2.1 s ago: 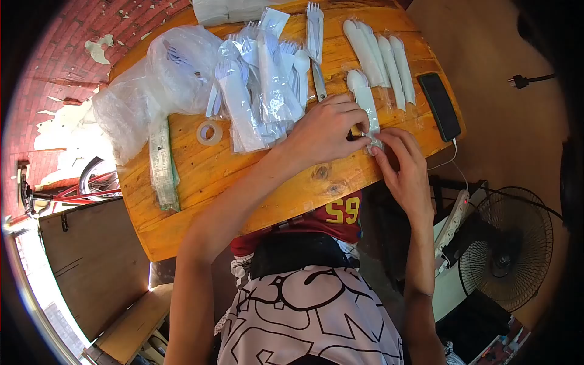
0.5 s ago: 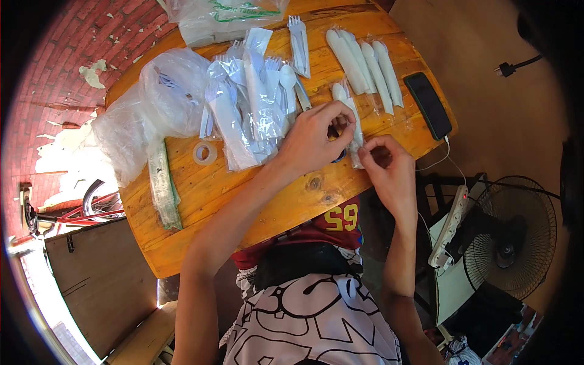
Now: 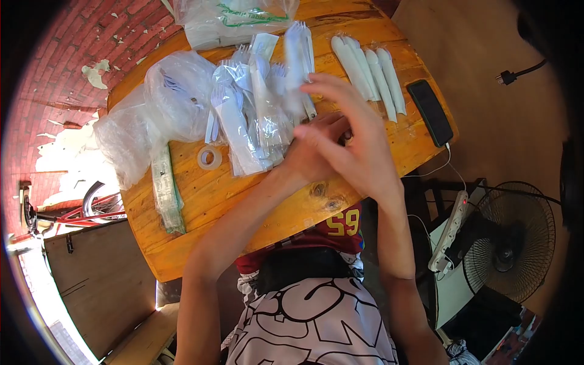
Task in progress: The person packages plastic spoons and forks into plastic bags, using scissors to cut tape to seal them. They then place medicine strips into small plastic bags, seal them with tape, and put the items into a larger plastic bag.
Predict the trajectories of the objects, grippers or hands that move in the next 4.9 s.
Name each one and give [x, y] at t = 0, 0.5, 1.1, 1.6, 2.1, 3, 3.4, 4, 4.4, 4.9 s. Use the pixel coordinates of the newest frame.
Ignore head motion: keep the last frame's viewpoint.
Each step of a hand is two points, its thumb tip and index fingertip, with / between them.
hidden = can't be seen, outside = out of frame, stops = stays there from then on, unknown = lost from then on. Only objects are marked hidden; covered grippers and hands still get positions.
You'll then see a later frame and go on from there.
wrapped white plastic cutlery set: [351, 68] [350, 69] [362, 127] [363, 128] [362, 128] [363, 126] stops
left hand: [355, 148]/[355, 132] [353, 142]/[350, 135] [351, 147]/[366, 138] [354, 151]/[368, 139] [356, 157]/[369, 140] [361, 159]/[362, 148] [359, 158]/[367, 150] [357, 155]/[368, 148] [357, 155]/[364, 138] [359, 156]/[360, 150]
right hand: [315, 123]/[322, 91] [371, 110]/[382, 107] [376, 186]/[380, 169] [379, 197]/[372, 181] [379, 164]/[379, 158] [382, 155]/[388, 148] [376, 159]/[378, 151] [313, 236]/[315, 226] [385, 172]/[388, 168] [375, 138]/[379, 131]

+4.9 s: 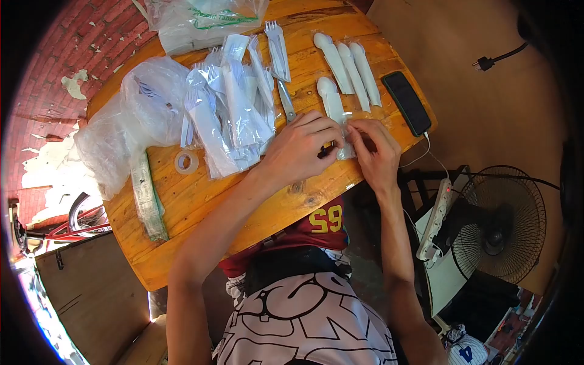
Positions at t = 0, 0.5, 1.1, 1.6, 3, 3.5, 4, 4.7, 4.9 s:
wrapped white plastic cutlery set: [335, 116] [335, 115] [335, 116] [336, 115] [329, 88] [192, 23] [216, 95] stops
wrapped white plastic cutlery set: [335, 62] [335, 62] [335, 62] [335, 62] [335, 62] [335, 62] [335, 62] [334, 95] [339, 106]
left hand: [335, 150]/[336, 144] [335, 148]/[335, 140] [333, 149]/[336, 134] [332, 149]/[341, 131] [331, 117]/[337, 109] [115, 23]/[142, 6] [204, 116]/[218, 85] [329, 140]/[341, 123] [334, 163]/[342, 150]
right hand: [350, 131]/[353, 123] [349, 142]/[348, 134] [351, 149]/[347, 136] [352, 166]/[351, 154] [316, 222]/[319, 214] [339, 210]/[343, 202] [349, 199]/[352, 191] [359, 199]/[362, 190] [358, 195]/[360, 187]

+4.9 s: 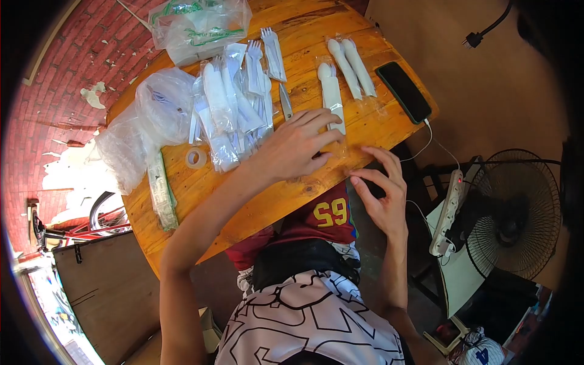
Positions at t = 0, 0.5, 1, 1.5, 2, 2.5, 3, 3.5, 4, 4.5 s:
wrapped white plastic cutlery set: [331, 99] [328, 116] stops
left hand: [328, 152]/[334, 138] [326, 159]/[325, 152] [318, 157]/[318, 146] [323, 157]/[327, 145] [319, 167]/[328, 161] [322, 170]/[336, 157] [321, 170]/[332, 161] [322, 171]/[330, 163] [321, 171]/[337, 159] [322, 170]/[336, 160]
right hand: [354, 182]/[354, 174] [340, 185]/[338, 176] [340, 173]/[336, 166] [346, 158]/[345, 151] [344, 150]/[345, 146] [357, 141]/[355, 138] [339, 148]/[337, 139] [342, 152]/[337, 138] [340, 141]/[339, 136] [338, 151]/[337, 138]

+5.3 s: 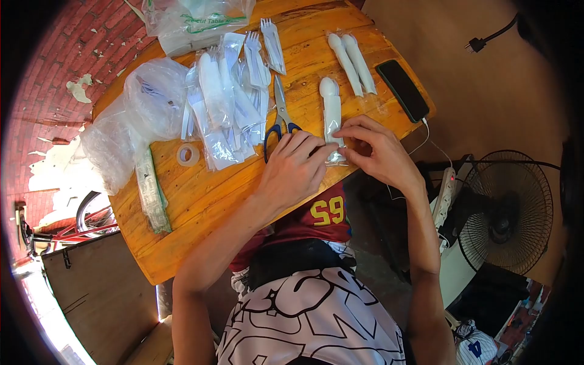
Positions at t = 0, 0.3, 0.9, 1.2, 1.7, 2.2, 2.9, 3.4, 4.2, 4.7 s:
wrapped white plastic cutlery set: [332, 119] [332, 118] [336, 117] [336, 119] [325, 94] [183, 86] stops
wrapped white plastic cutlery set: [347, 64] [347, 64] [347, 64] [347, 64] [347, 64] [347, 64] [344, 130] [350, 136] [357, 91] [316, 108]
left hand: [319, 161]/[333, 147] [321, 164]/[335, 152] [320, 166]/[336, 153] [321, 168]/[336, 154] [318, 164]/[323, 154] [318, 162]/[322, 157] [319, 158]/[332, 142] [342, 171]/[358, 155] [285, 128]/[301, 125] [310, 116]/[321, 89]
right hand: [345, 151]/[341, 137] [341, 141]/[341, 132] [335, 130]/[340, 113] [335, 134]/[343, 109] [319, 104]/[319, 71] [329, 80]/[343, 66] [352, 185]/[359, 170] [344, 196]/[356, 172] [372, 26]/[366, 12] [344, 146]/[346, 126]

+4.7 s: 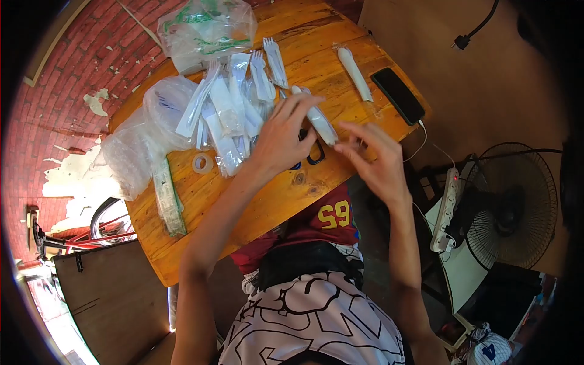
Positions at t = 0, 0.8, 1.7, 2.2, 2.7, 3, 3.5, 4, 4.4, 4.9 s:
wrapped white plastic cutlery set: [316, 117] [331, 125] [335, 134] [334, 132] [335, 132] [336, 133] [337, 132] [334, 127] stops
left hand: [310, 125]/[318, 100] [322, 142]/[337, 126] [321, 150]/[340, 136] [328, 154]/[340, 137] [334, 160]/[340, 135] [335, 161]/[341, 135] [334, 165]/[343, 136] [334, 161]/[334, 147] stops
right hand: [341, 148]/[341, 131] [358, 171]/[361, 156] [341, 186]/[345, 170] [350, 184]/[351, 173] [345, 188]/[338, 172] [342, 188]/[342, 181] [349, 156]/[351, 154] [343, 147]/[350, 142] [300, 220]/[297, 209] [286, 223]/[283, 217]

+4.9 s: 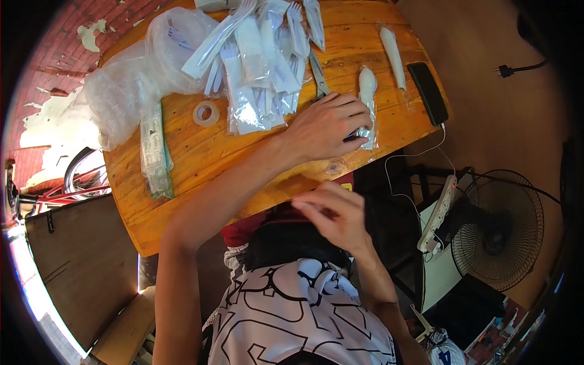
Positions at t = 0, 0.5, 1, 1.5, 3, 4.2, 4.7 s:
wrapped white plastic cutlery set: [368, 106] [369, 104] [368, 103] [369, 105] [365, 103] [224, 41] [224, 41]
wrapped white plastic cutlery set: [394, 57] [394, 57] [394, 57] [394, 57] [394, 57] [393, 64] [381, 121]
left hand: [360, 142]/[365, 128] [363, 141]/[365, 127] [363, 139]/[363, 126] [364, 139]/[362, 126] [357, 116]/[363, 103] [349, 124]/[354, 121] [357, 144]/[385, 131]
right hand: [302, 202]/[302, 195] [379, 121]/[383, 114] [375, 123]/[377, 115] [379, 133]/[375, 119] [371, 112]/[378, 112] [401, 92]/[402, 93] [366, 166]/[377, 151]

